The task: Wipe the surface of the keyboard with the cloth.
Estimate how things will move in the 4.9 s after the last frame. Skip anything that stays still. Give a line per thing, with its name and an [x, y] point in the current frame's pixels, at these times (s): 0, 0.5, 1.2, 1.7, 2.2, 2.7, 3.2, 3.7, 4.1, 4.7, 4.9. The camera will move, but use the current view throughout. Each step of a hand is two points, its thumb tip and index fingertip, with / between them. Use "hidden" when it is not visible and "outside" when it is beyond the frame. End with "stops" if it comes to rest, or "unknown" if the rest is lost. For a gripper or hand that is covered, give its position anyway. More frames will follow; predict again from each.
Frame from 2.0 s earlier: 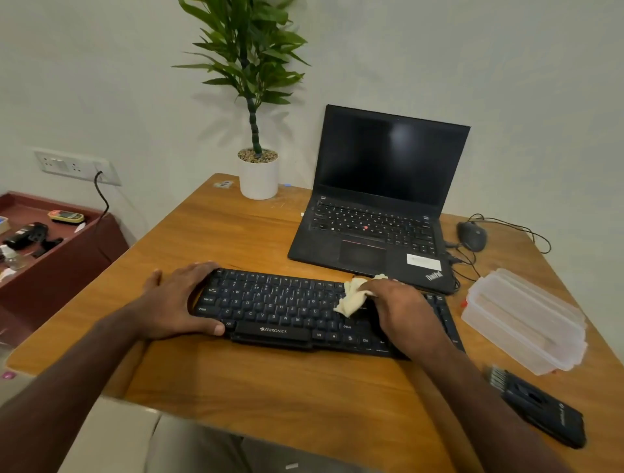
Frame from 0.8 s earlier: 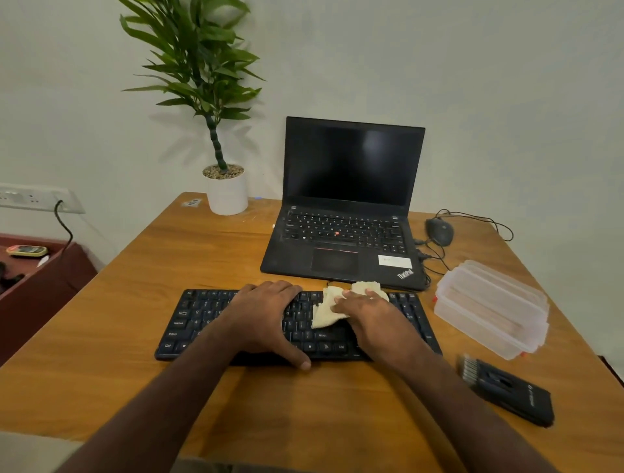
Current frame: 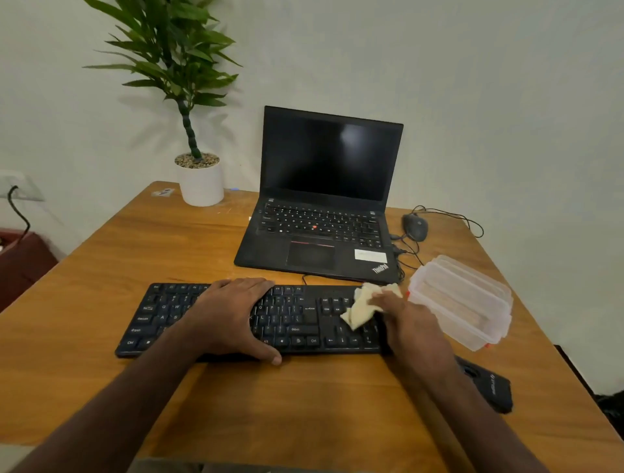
pale yellow cloth: [369, 303] [370, 300] [344, 272] [229, 288] [129, 326] [156, 269] [215, 324] [141, 324] [254, 327] [184, 333] [254, 330]
left hand: [283, 358]/[274, 276] [284, 359]/[274, 277] [229, 347]/[215, 268] [146, 361]/[141, 278] [142, 354]/[149, 281] [147, 354]/[145, 279] [151, 354]/[148, 277] [144, 351]/[150, 282] [153, 354]/[148, 277] stops
right hand: [379, 311]/[369, 294] [389, 302]/[379, 283] [359, 261]/[348, 258] [236, 278]/[227, 272] [139, 339]/[115, 327] [186, 273]/[176, 259] [246, 329]/[212, 318] [149, 340]/[132, 318] [276, 334]/[248, 317] [206, 333]/[180, 311] [281, 334]/[249, 310]

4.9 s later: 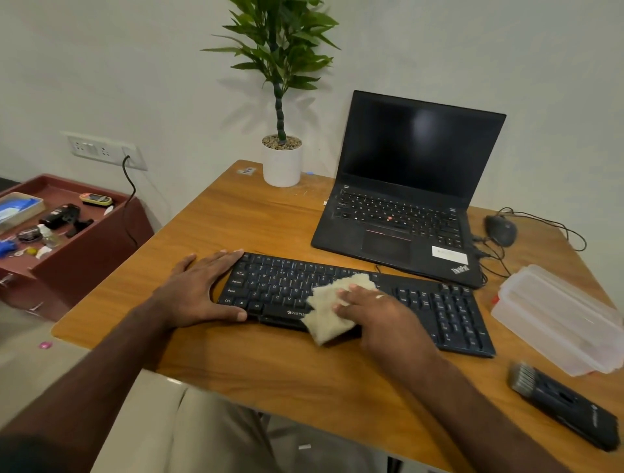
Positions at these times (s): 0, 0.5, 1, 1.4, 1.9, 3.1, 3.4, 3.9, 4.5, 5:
black external keyboard: [351, 301] [355, 303] [354, 302] [349, 300] [348, 300] [349, 300] [339, 297] stops
pale yellow cloth: [334, 309] [301, 239] [287, 302] [377, 296] [360, 310] [418, 289] [391, 301] [390, 294] [459, 298] [462, 321]
left hand: [245, 313]/[240, 247] [245, 313]/[240, 247] [245, 313]/[241, 248] [245, 313]/[241, 247] [245, 312]/[242, 248] [354, 335]/[342, 258] [343, 332]/[333, 255] [362, 338]/[349, 258] [358, 338]/[346, 257] [357, 337]/[347, 257]
right hand: [359, 317]/[331, 290] [317, 260]/[310, 237] [305, 313]/[276, 289] [403, 313]/[379, 295] [379, 326]/[354, 294] [439, 296]/[433, 269] [406, 320]/[383, 288] [406, 307]/[393, 277] [488, 314]/[471, 292] [471, 349]/[458, 305]

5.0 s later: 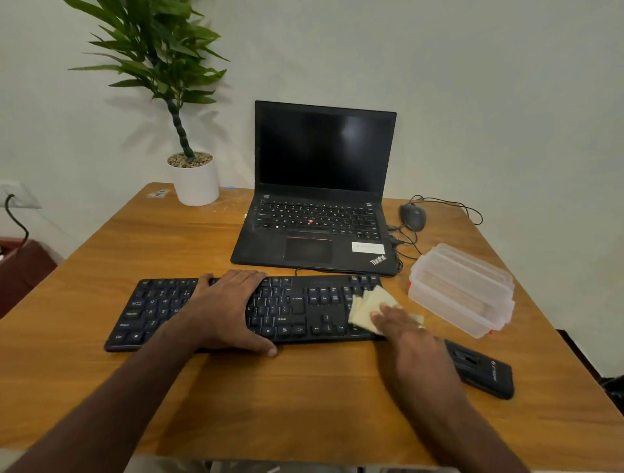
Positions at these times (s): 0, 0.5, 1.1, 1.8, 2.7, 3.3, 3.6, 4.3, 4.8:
black external keyboard: [255, 311] [254, 310] [258, 310] [265, 309] [268, 310] [266, 310] [266, 309] [262, 308] [268, 309]
pale yellow cloth: [375, 310] [384, 313] [333, 299] [324, 266] [181, 326] [247, 321] [326, 320] [389, 335] [384, 375]
left hand: [278, 350]/[266, 268] [282, 348]/[266, 268] [285, 349]/[266, 268] [167, 347]/[154, 267] [146, 357]/[140, 276] [148, 354]/[140, 276] [149, 355]/[143, 276] [151, 348]/[141, 278] [135, 294]/[135, 309]
right hand: [386, 335]/[370, 296] [395, 338]/[390, 296] [354, 310]/[352, 278] [321, 271]/[324, 242] [182, 354]/[164, 343] [260, 381]/[228, 353] [345, 383]/[321, 351] [413, 337]/[408, 325] [387, 356]/[391, 339]

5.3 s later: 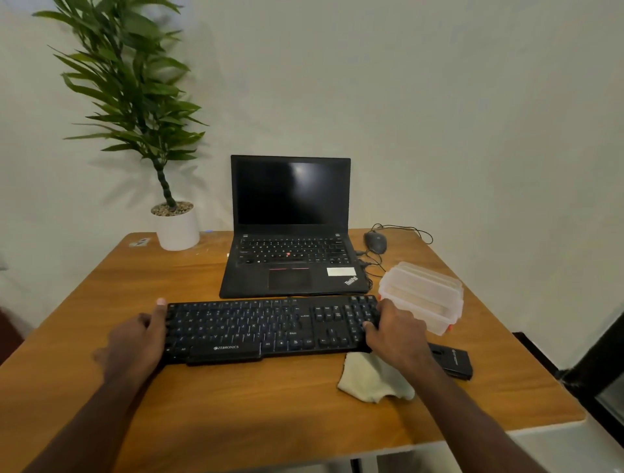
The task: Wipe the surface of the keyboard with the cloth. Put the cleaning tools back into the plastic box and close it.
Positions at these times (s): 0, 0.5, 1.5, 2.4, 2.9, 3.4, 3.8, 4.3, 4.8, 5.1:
pale yellow cloth: [374, 377] [374, 377] [371, 375] [433, 295] [414, 298] [423, 298] [427, 294] [453, 282] stops
black cleaning brush: [447, 360] [447, 360] [447, 360] [447, 360] [447, 360] [447, 360] [447, 360] [435, 356] [454, 305] [459, 286]
left hand: [159, 296]/[162, 332] [177, 288]/[174, 322] [346, 319]/[344, 329] [376, 268]/[380, 283] [388, 276]/[391, 284] [388, 279]/[392, 285] [392, 282]/[393, 288] [393, 293]/[393, 298] [394, 285]/[391, 292] [403, 274]/[401, 281]
right hand: [365, 319]/[376, 310] [375, 316]/[382, 313] [385, 367]/[373, 344] [439, 276]/[429, 273] [431, 292]/[430, 271] [457, 286]/[444, 277] [441, 297]/[432, 291] [434, 370]/[429, 338] [439, 314]/[445, 291] [465, 262]/[449, 263]

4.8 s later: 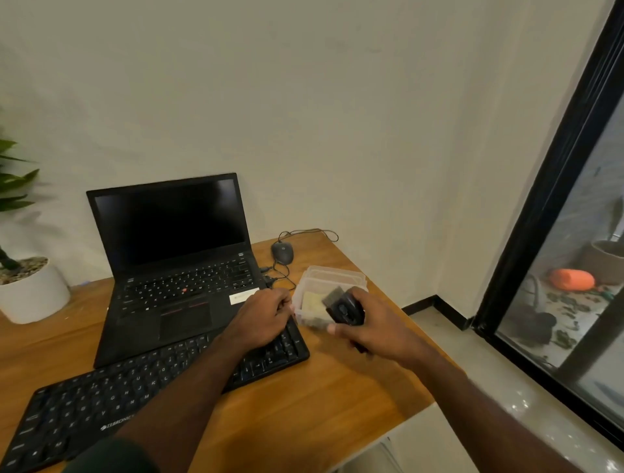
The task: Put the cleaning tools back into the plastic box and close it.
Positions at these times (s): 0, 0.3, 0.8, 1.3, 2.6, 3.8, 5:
black cleaning brush: [345, 311] [346, 292] [341, 292] [336, 283] [324, 310] hidden hidden
clear plastic lid: [334, 278] [334, 278] [334, 278] [334, 278] [336, 274] [331, 293] [330, 294]
left hand: [291, 303]/[289, 311] [297, 291]/[295, 299] [295, 290]/[294, 298] [293, 287]/[293, 294] [302, 271]/[304, 277] [299, 298]/[294, 298] [289, 293]/[286, 300]
right hand: [329, 328]/[334, 301] [343, 270]/[333, 272] [338, 278]/[328, 270] [326, 300]/[334, 273] [362, 285]/[367, 287] [361, 302]/[366, 299] [360, 294]/[364, 304]

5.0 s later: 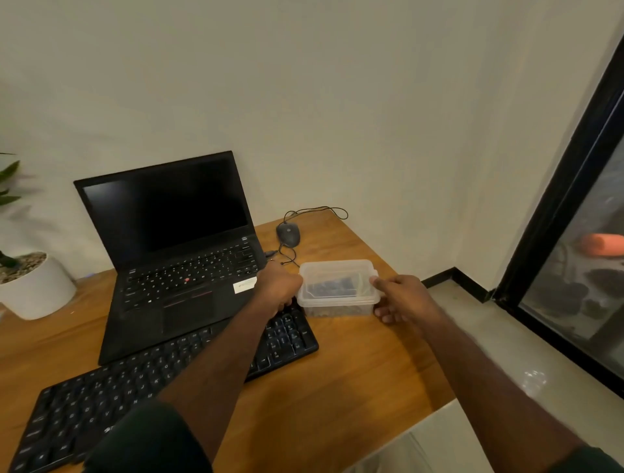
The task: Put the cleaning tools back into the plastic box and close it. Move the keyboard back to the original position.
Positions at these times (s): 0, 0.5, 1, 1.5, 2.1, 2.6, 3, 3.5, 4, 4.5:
black external keyboard: [174, 377] [174, 377] [174, 377] [174, 377] [174, 377] [174, 377] [174, 377] [174, 377] [196, 362] [208, 351]
clear plastic box with red clips: [338, 295] [336, 294] [352, 289] [351, 288] [350, 288] [339, 260] [327, 237] stops
clear plastic lid: [338, 280] [336, 279] [351, 274] [350, 273] [349, 273] [339, 250] [326, 228] stops
left hand: [295, 280]/[292, 287] [301, 278]/[295, 289] [320, 275]/[310, 288] [323, 287]/[313, 296] [323, 283]/[315, 291] [329, 284]/[317, 273] [310, 259]/[303, 254] [204, 306]/[193, 294] [24, 439]/[30, 460] [94, 451]/[56, 435]
right hand: [372, 278]/[377, 288] [366, 282]/[377, 274] [387, 268]/[394, 265] [386, 268]/[393, 265] [382, 269]/[388, 269] [359, 260]/[369, 249] [343, 235]/[352, 227] [320, 273]/[322, 266] [308, 330]/[310, 334] [314, 339]/[319, 320]

